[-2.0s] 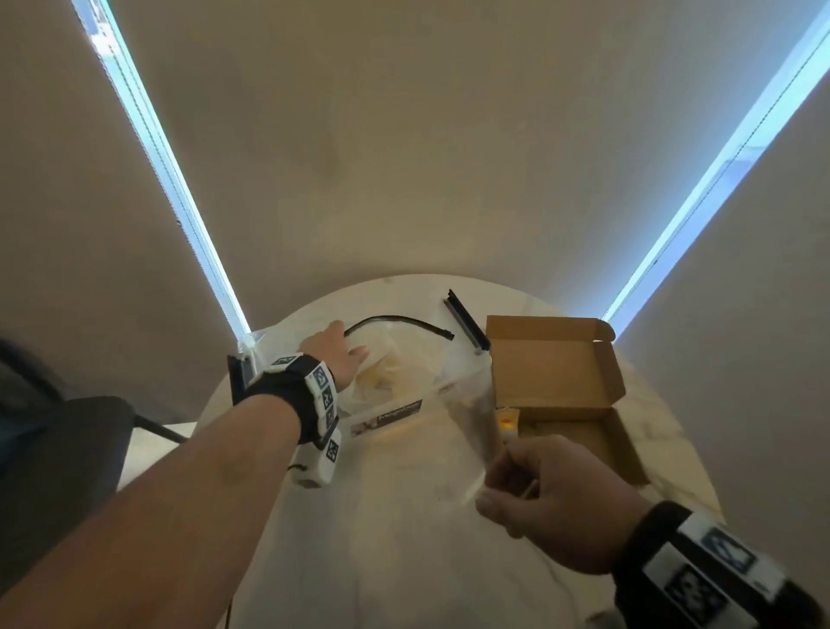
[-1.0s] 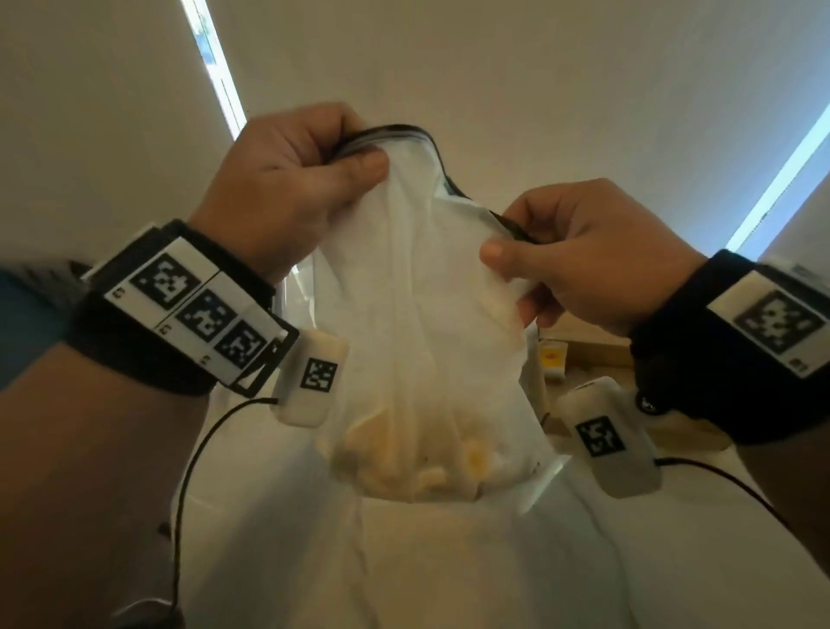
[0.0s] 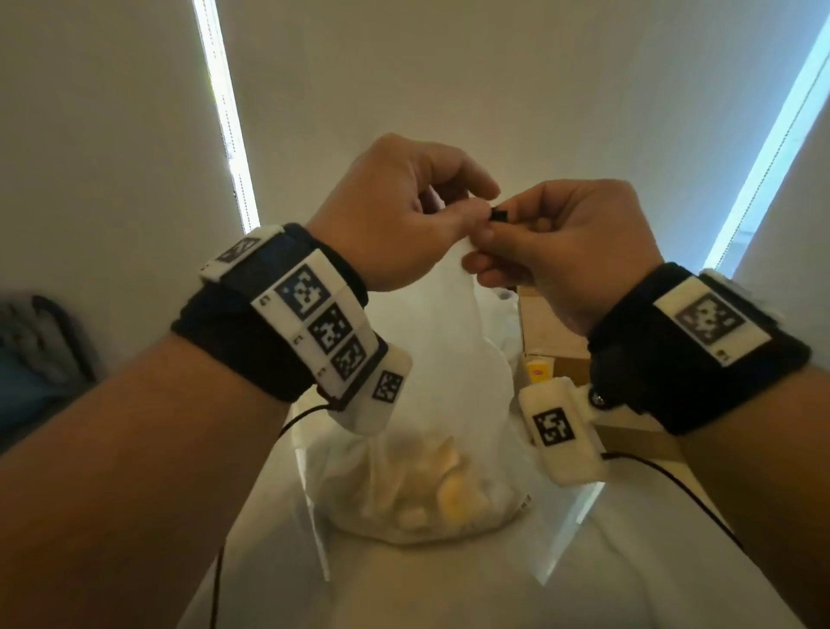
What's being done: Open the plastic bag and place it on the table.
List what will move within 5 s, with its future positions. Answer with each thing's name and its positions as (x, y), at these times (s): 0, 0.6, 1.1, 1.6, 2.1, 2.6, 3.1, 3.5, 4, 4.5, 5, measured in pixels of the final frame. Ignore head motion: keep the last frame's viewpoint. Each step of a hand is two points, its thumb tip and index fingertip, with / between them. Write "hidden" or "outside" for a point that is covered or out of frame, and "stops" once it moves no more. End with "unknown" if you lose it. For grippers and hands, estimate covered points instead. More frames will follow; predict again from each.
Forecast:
translucent zip plastic bag: (421, 389) (432, 432) (458, 437) (466, 442) (462, 465) (467, 469) (456, 491) (455, 493) (465, 506) (463, 498) (455, 479)
left hand: (489, 203)/(502, 194) (448, 266)/(444, 276) (420, 287)/(416, 295) (427, 288)/(420, 297) (464, 305)/(475, 316) (490, 316)/(489, 286) (436, 327)/(473, 348) (451, 322)/(480, 321) (500, 381)/(492, 355) (481, 326)/(479, 333) (355, 321)/(343, 328)
right hand: (478, 228)/(483, 227) (512, 281)/(507, 284) (607, 304)/(593, 296) (630, 300)/(618, 296) (654, 306)/(631, 296) (521, 309)/(513, 286) (545, 414)/(543, 425) (518, 480)/(518, 428) (483, 374)/(512, 308) (489, 338)/(524, 348) (513, 317)/(541, 324)

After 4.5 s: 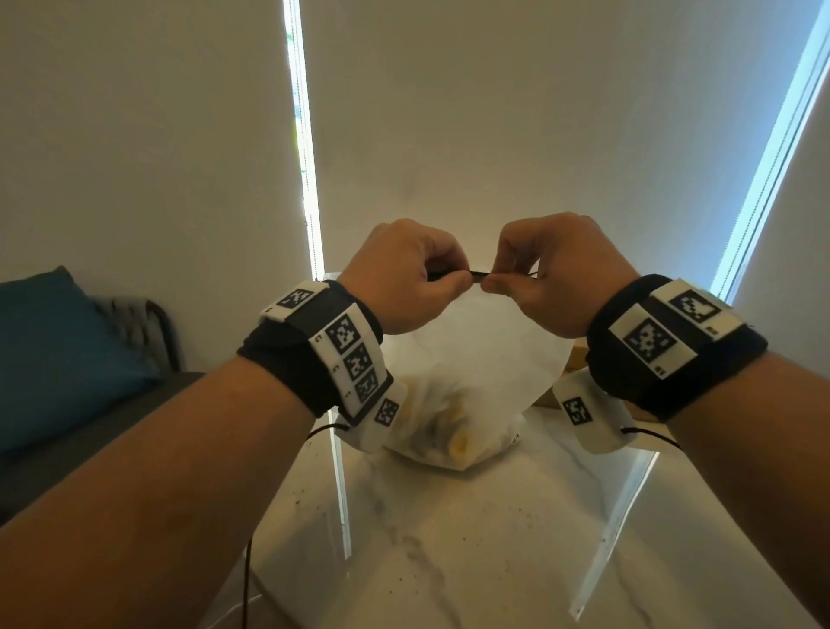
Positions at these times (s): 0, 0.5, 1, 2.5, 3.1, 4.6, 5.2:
translucent zip plastic bag: (460, 374) (457, 368) (452, 366) (460, 382) (467, 394) (456, 392) (461, 404)
left hand: (471, 272)/(471, 276) (402, 270)/(395, 275) (413, 260)/(437, 275) (400, 309)/(406, 306) (451, 364)/(407, 346) (418, 358)/(404, 334) (425, 347)/(416, 368)
right hand: (477, 280)/(495, 283) (493, 272)/(508, 275) (458, 327)/(490, 327) (509, 307)/(500, 311) (513, 320)/(484, 316) (482, 339)/(505, 336) (506, 344)/(491, 343)

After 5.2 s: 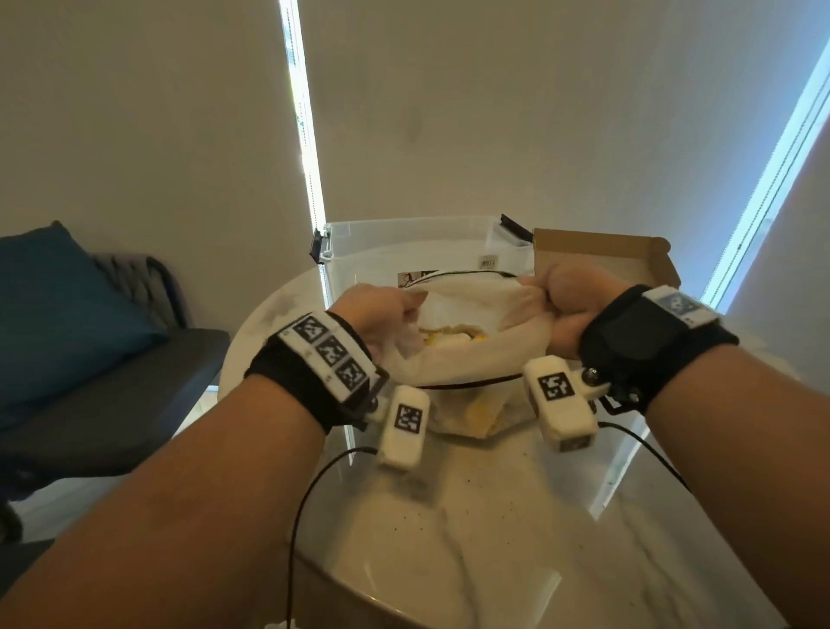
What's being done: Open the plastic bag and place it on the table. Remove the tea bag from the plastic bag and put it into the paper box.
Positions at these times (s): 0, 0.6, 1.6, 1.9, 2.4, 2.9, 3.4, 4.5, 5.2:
translucent zip plastic bag: (467, 350) (453, 338) (454, 317) (455, 329) (454, 329) (457, 338) (462, 343) (484, 349) (484, 349)
left hand: (429, 292)/(420, 314) (422, 276)/(422, 300) (405, 270)/(435, 289) (435, 310)/(421, 300) (416, 274)/(414, 297) (418, 321)/(412, 294) (414, 348)/(410, 303) (461, 299)/(455, 236) (450, 296)/(458, 274)
right hand: (515, 288)/(498, 288) (476, 293)/(507, 306) (506, 275)/(479, 275) (506, 281)/(488, 285) (497, 294)/(501, 289) (496, 359)/(481, 282) (495, 356)/(475, 303) (457, 294)/(462, 287) (466, 289)/(462, 275)

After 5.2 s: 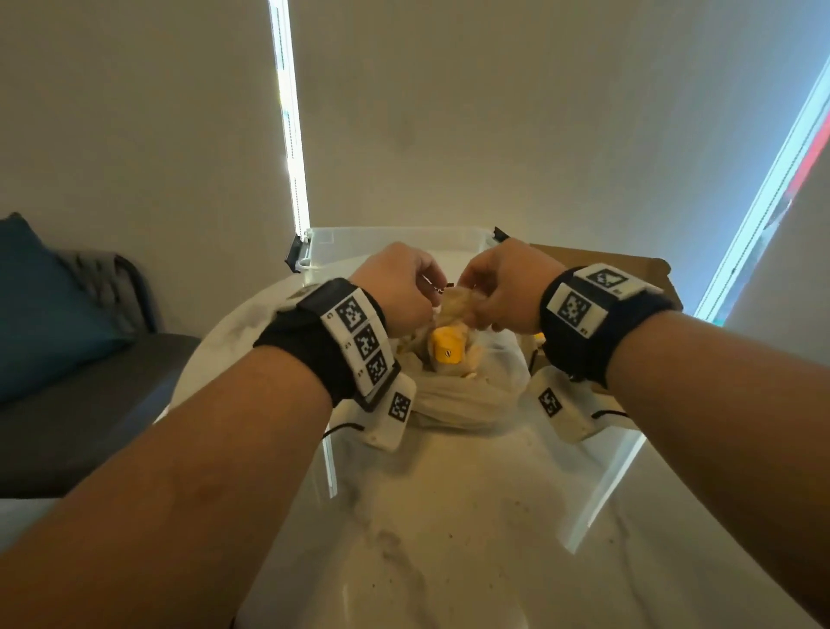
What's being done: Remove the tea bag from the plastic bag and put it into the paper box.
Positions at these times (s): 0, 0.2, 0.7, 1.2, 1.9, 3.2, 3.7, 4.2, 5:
brown cardboard box: (616, 268) (616, 268) (616, 268) (616, 268) (616, 268) (616, 268) (616, 268) (601, 311) (624, 346)
tea bag with yellow tag: (454, 305) (466, 283) (457, 238) (502, 258) (525, 262) (547, 329) (553, 345) stops
tea bag with yellow tag: hidden hidden (447, 272) (456, 269) (489, 262) (485, 273) (493, 280) (513, 282) (567, 289)
tea bag with yellow tag: hidden hidden hidden (451, 286) (485, 297) (487, 289) (493, 295) (512, 307) (558, 322)
left hand: (438, 315)/(448, 289) (449, 303)/(448, 275) (468, 270)/(482, 274) (475, 236)/(496, 265) (508, 271)/(509, 274) (499, 260)/(502, 267) (509, 265)/(511, 273) (514, 294)/(514, 290) (568, 302)/(562, 298)
right hand: (457, 307)/(452, 291) (472, 284)/(459, 277) (465, 245)/(463, 247) (498, 252)/(485, 246) (508, 248)/(512, 251) (552, 314)/(561, 305) (556, 311)/(546, 313) (568, 370)/(566, 358) (562, 295)/(563, 293)

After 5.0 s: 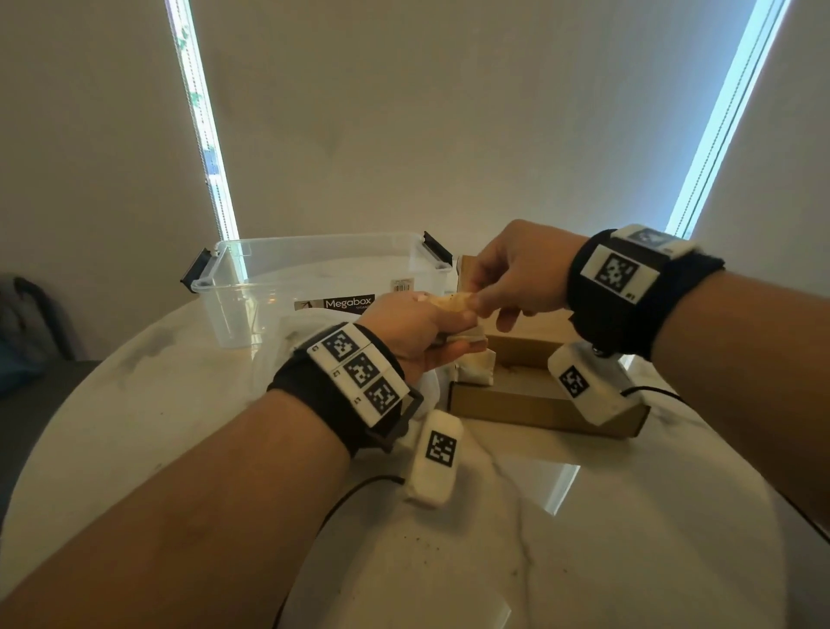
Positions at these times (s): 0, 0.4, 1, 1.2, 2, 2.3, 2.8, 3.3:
tea bag with yellow tag: (456, 305) (478, 290) (484, 290) (511, 307) (489, 335) (482, 344) (475, 354) (469, 365)
tea bag with yellow tag: (464, 336) (473, 313) (460, 308) hidden hidden hidden hidden hidden
left hand: (471, 315)/(469, 310) (466, 296)/(468, 299) (457, 311)/(469, 312) (467, 315)/(465, 319) (466, 382)/(466, 374) (464, 381)/(464, 369) (470, 377)/(470, 371) (447, 316)/(447, 314)
right hand: (465, 308)/(466, 306) (484, 289)/(485, 272) (488, 277)/(486, 279) (504, 300)/(501, 293) (475, 354)/(478, 346) (480, 329)/(472, 329) (472, 355)/(472, 348) (473, 280)/(472, 273)

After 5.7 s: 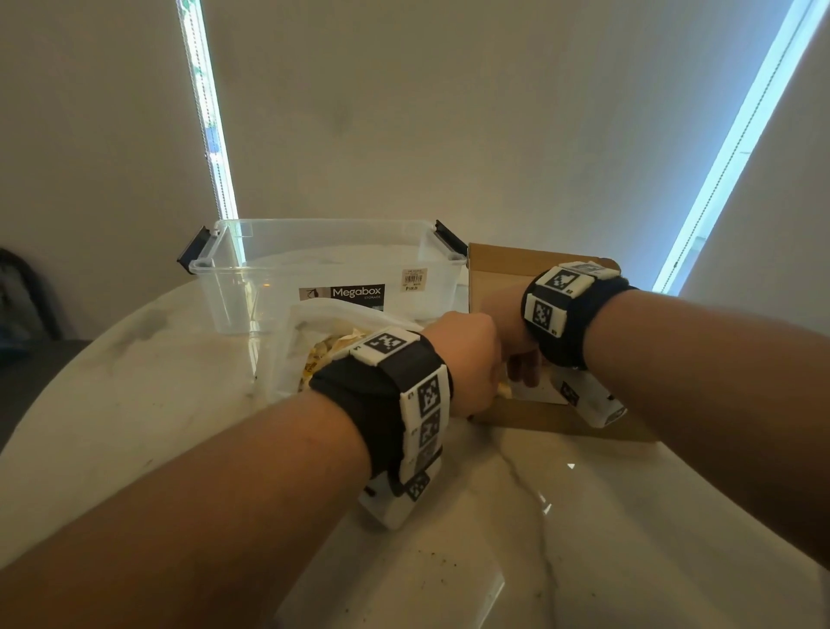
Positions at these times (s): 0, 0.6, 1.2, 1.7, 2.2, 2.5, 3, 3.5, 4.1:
tea bag with yellow tag: (503, 386) (489, 375) (489, 375) (489, 375) (489, 375) (489, 375) (489, 375) (489, 375) hidden
tea bag with yellow tag: hidden hidden (369, 367) (416, 321) (383, 296) (377, 278) (428, 250) (521, 342) (494, 365)
small bunch of tea bags: hidden hidden (354, 361) (371, 270) (352, 272) (334, 265) (391, 258) (478, 356) hidden
left hand: (494, 381)/(494, 376) (357, 325)/(359, 319) (324, 325)/(331, 320) (362, 201)/(419, 274) (353, 265)/(365, 263) (333, 259)/(349, 259) (431, 283)/(419, 277) (487, 378)/(478, 363) (492, 386)/(484, 368)
right hand: (499, 371)/(501, 369) (384, 341)/(387, 327) (343, 361)/(359, 355) (373, 245)/(382, 254) (357, 247)/(371, 242) (378, 279)/(381, 274) (427, 267)/(428, 261) (515, 325)/(514, 321) (495, 366)/(501, 360)

